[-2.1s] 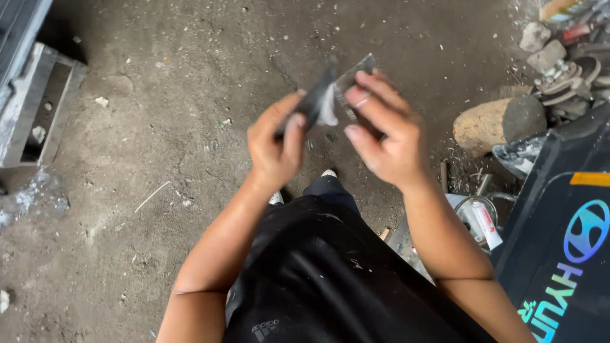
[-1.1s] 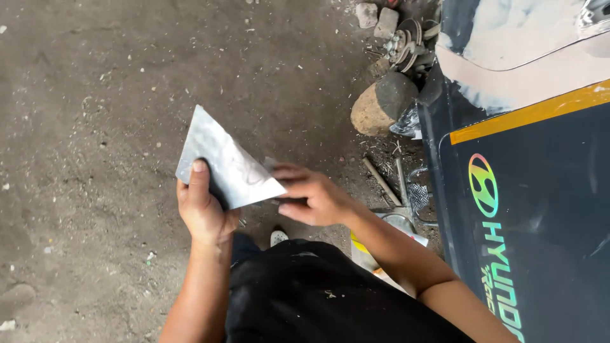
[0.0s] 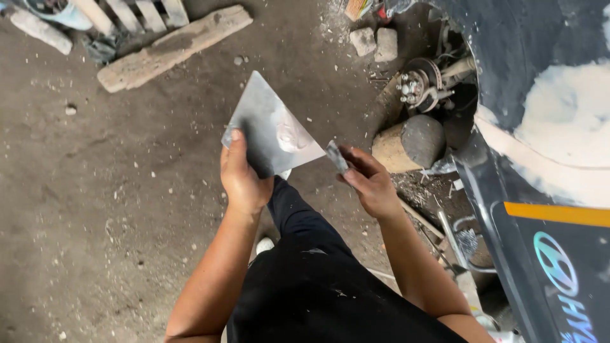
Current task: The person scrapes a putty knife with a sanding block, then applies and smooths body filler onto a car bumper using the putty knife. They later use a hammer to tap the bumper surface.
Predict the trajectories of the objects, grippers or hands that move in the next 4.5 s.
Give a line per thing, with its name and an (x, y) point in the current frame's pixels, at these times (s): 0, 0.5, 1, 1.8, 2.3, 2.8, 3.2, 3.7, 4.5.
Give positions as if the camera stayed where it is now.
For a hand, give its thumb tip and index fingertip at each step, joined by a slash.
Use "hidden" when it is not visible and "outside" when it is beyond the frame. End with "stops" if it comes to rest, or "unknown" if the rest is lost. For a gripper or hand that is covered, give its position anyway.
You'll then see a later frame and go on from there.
wide triangular metal putty knife: (267, 129) outside outside outside outside outside outside outside outside
small metal spreader blade: (337, 158) outside outside outside outside outside outside outside outside
left hand: (235, 132)/(246, 121) outside outside outside outside outside outside outside outside
right hand: (351, 172)/(348, 152) outside outside outside outside outside outside outside outside

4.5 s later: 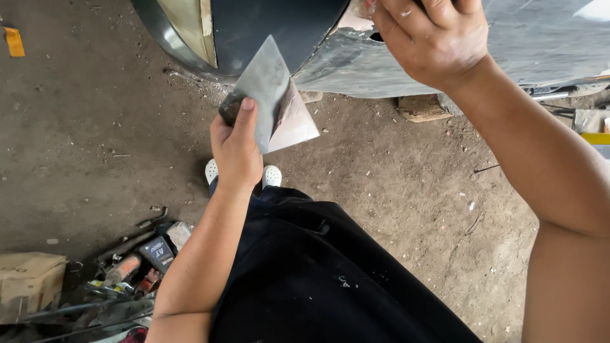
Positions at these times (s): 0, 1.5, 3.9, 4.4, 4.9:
wide triangular metal putty knife: (267, 99) (304, 70) (268, 45) (264, 51) (262, 53)
small metal spreader blade: (367, 8) (402, 107) hidden hidden hidden
left hand: (248, 103)/(258, 102) (291, 85)/(292, 81) (246, 42)/(247, 19) (241, 45)/(243, 25) (244, 52)/(246, 30)
right hand: (403, 27)/(389, 8) (382, 140)/(387, 108) unknown

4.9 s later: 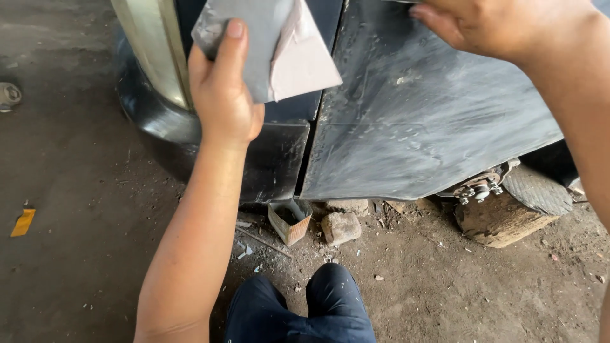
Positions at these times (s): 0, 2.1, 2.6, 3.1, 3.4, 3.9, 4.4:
wide triangular metal putty knife: (270, 46) (244, 60) (249, 62) (249, 69) (254, 66) (262, 87) (298, 145)
small metal spreader blade: hidden hidden (372, 38) (365, 47) (361, 54) (410, 57) (373, 166)
left hand: (235, 29)/(239, 6) (199, 57)/(201, 38) (209, 56)/(218, 61) (202, 62)/(201, 44) (210, 59)/(219, 64) (227, 88)/(233, 75) (277, 149)/(284, 132)

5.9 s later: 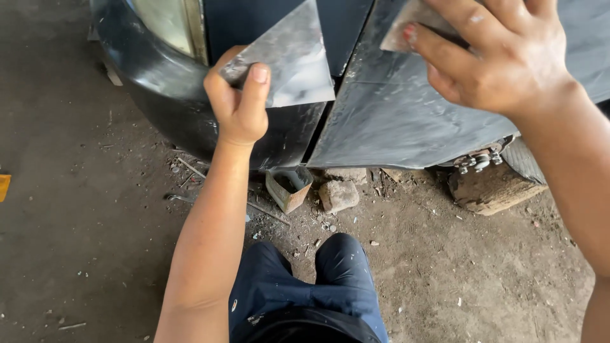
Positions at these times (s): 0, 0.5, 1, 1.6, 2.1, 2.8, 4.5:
wide triangular metal putty knife: (286, 65) (276, 65) (267, 66) (329, 120) (361, 121) (252, 60) (281, 75)
small metal spreader blade: (419, 27) (439, 33) (389, 46) (389, 141) (373, 146) (366, 62) (407, 56)
left hand: (265, 69)/(271, 59) (252, 72)/(259, 66) (237, 70)/(236, 60) (307, 128)/(310, 114) (346, 141)/(347, 115) (205, 42)/(208, 29) (259, 85)/(259, 69)
right hand: (446, 51)/(429, 38) (478, 53)/(456, 39) (420, 64)/(401, 56) (402, 184)/(389, 149) (367, 187)/(355, 161) (395, 66)/(372, 59) (392, 94)/(382, 82)

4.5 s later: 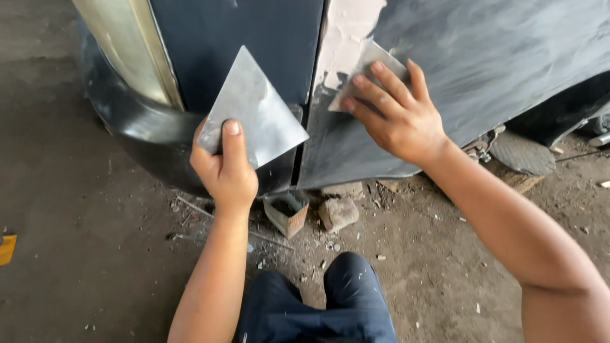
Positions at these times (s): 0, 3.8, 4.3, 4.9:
wide triangular metal putty knife: (251, 112) (254, 83) stops
small metal spreader blade: (370, 78) hidden (362, 45) (364, 63)
left hand: (230, 125)/(230, 109) (230, 90)/(239, 85) (228, 90)/(237, 90) (226, 91)/(236, 83)

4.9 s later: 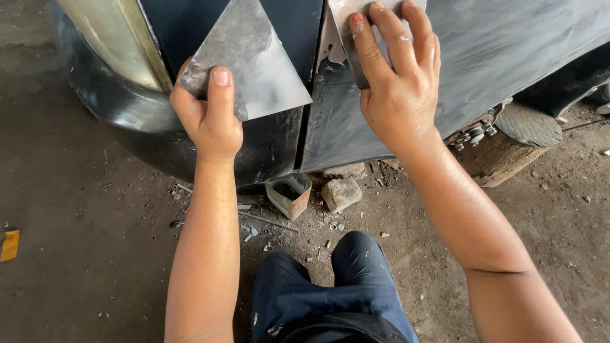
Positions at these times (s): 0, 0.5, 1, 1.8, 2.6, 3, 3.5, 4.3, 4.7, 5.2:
wide triangular metal putty knife: (246, 65) (246, 68) (245, 75) (342, 155) (319, 148) (224, 86) (216, 95) stops
small metal spreader blade: (372, 33) (364, 59) (353, 92) (369, 162) (387, 145) (380, 88) (360, 78) (352, 98) (362, 80) (352, 86)
left hand: (220, 72)/(230, 62) (220, 71)/(229, 62) (218, 77)/(220, 63) (335, 174)/(336, 154) (293, 166)/(299, 152) (184, 92)/(177, 75) (176, 95)/(177, 74) (172, 100)/(170, 72) (177, 97)/(175, 69) (175, 97)/(175, 69)
right hand: (389, 79)/(362, 26) (373, 100)/(349, 61) (354, 121)/(335, 94) (371, 193)/(361, 174) (401, 173)/(381, 150) (385, 125)/(371, 89) (371, 96)/(356, 45) (353, 136)/(334, 103) (377, 95)/(365, 55) (373, 110)/(354, 60)

